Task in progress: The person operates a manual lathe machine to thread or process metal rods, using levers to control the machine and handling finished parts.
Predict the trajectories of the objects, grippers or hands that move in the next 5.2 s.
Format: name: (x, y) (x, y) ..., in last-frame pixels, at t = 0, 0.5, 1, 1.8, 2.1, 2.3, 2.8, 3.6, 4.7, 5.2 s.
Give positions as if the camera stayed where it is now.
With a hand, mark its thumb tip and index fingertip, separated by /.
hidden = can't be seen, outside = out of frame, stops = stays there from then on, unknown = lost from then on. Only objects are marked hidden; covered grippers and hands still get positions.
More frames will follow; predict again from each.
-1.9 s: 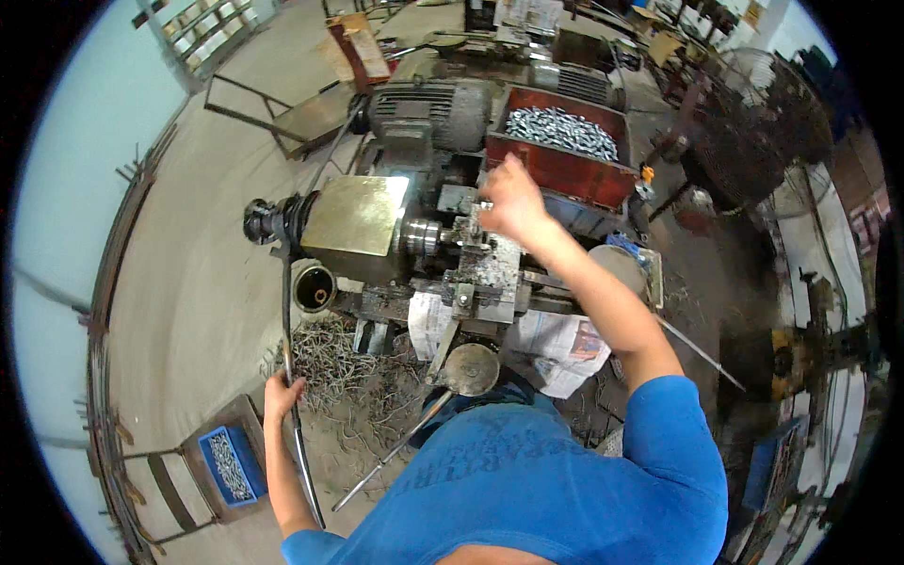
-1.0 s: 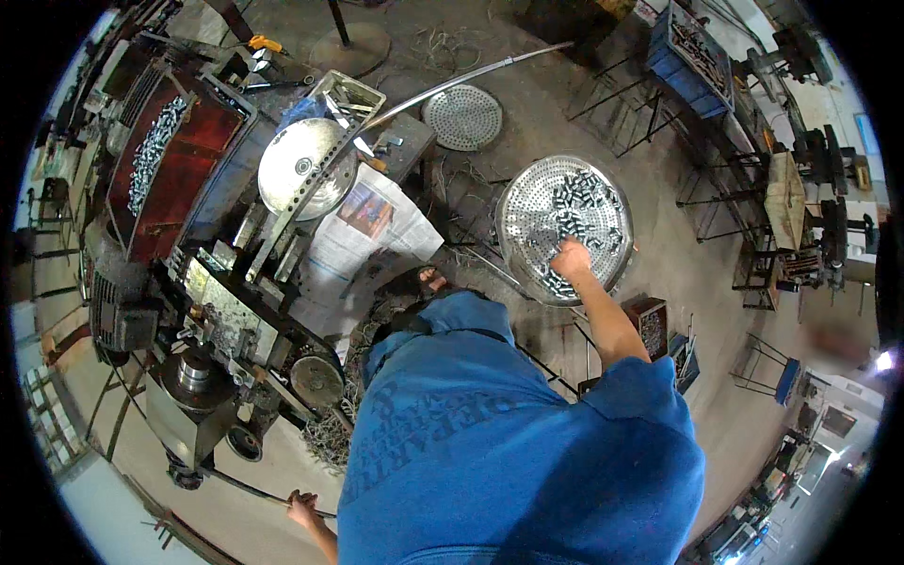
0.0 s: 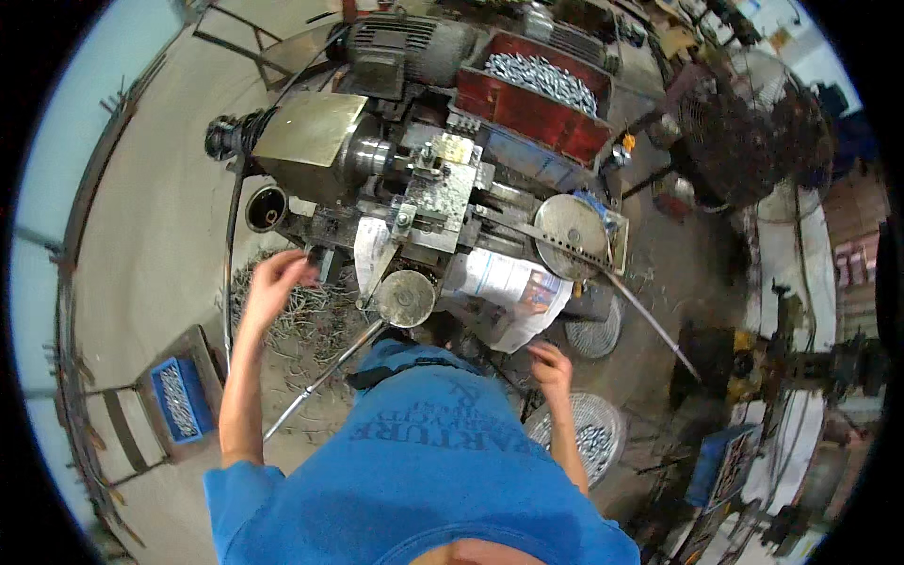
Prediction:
long curved steel clamping lever: (229, 275) (229, 275) (229, 275) (235, 284) (193, 265) (192, 258) (202, 260) stops
steel cross-slide lever with round hub: (322, 379) (322, 379) (322, 379) (322, 379) (322, 379) (322, 379) (322, 379) (337, 357) (330, 367) (334, 371)
steel feed lever with large disc: (630, 297) (630, 297) (630, 297) (630, 297) (630, 297) (630, 297) (630, 297) (625, 315) (626, 318) (636, 307)
small metal rod piece: (534, 349) (408, 290) (401, 219) (399, 172) (409, 165) (401, 164) stops
left hand: (302, 268)/(303, 262) (406, 272)/(417, 292) (297, 252)/(305, 260) (243, 311)/(238, 308) (186, 299)/(185, 296) (184, 288)/(183, 281) (316, 276)/(315, 269) (346, 362)/(343, 350) (343, 372)/(343, 362) (308, 270)/(296, 266)
right hand: (533, 371)/(530, 354) (430, 324)/(411, 295) (413, 240)/(402, 220) (409, 182)/(408, 171) (416, 181)/(413, 171) (413, 186)/(405, 170) (535, 297)/(537, 277) (624, 338)/(633, 335) (628, 337)/(642, 332) (551, 377)/(563, 364)

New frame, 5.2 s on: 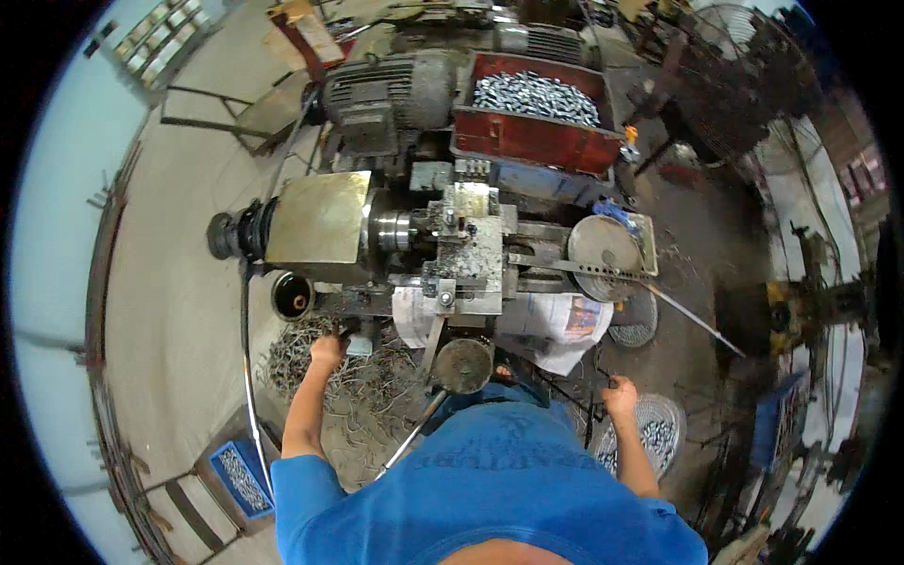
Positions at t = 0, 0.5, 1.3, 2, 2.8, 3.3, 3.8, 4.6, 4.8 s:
long curved steel clamping lever: (247, 367) (247, 367) (247, 367) (268, 378) (273, 357) (258, 348) (265, 357) (256, 449) (256, 449)
small metal rod piece: hidden hidden hidden hidden hidden hidden (624, 438) (472, 354) (468, 355)
left hand: (349, 342)/(336, 340) (359, 343)/(351, 341) (358, 343)/(348, 341) (273, 405)/(284, 414) (291, 369)/(292, 375) (274, 366)/(275, 368) (275, 381)/(276, 385) (473, 349)/(464, 352) (464, 352)/(462, 359)
right hand: (608, 390)/(617, 374) (615, 373)/(618, 359) (531, 293)/(526, 267) (428, 245)/(429, 236) (557, 277)/(555, 250) (590, 447)/(593, 447) (615, 439)/(621, 437) (493, 393)/(469, 365) (488, 387)/(464, 369)

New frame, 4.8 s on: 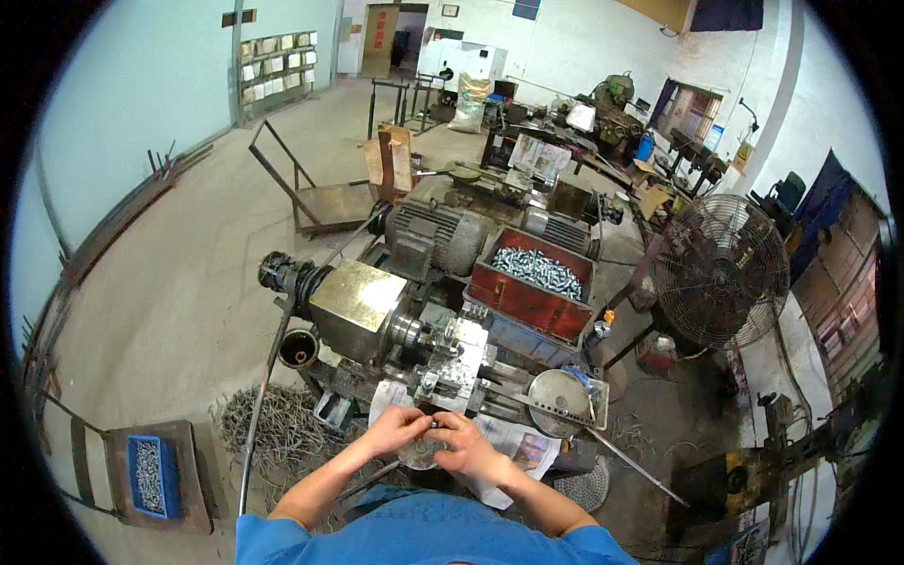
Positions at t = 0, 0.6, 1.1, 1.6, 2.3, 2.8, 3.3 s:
long curved steel clamping lever: (258, 388) (258, 388) (256, 386) (265, 382) (224, 363) (227, 371) (227, 371)
small metal rod piece: (432, 424) (409, 411) (424, 338) stops
left hand: (430, 421)/(425, 431) (404, 413)/(400, 423) (258, 406)/(252, 400) (272, 416)/(264, 416) (211, 385)/(209, 380) (313, 417)/(308, 413) (313, 410)/(310, 404)
right hand: (440, 454)/(426, 433) (423, 437)/(413, 426) (429, 356)/(432, 349) (432, 356)/(434, 349) (429, 349)/(432, 346) (491, 406)/(489, 390) (594, 466)/(603, 443)

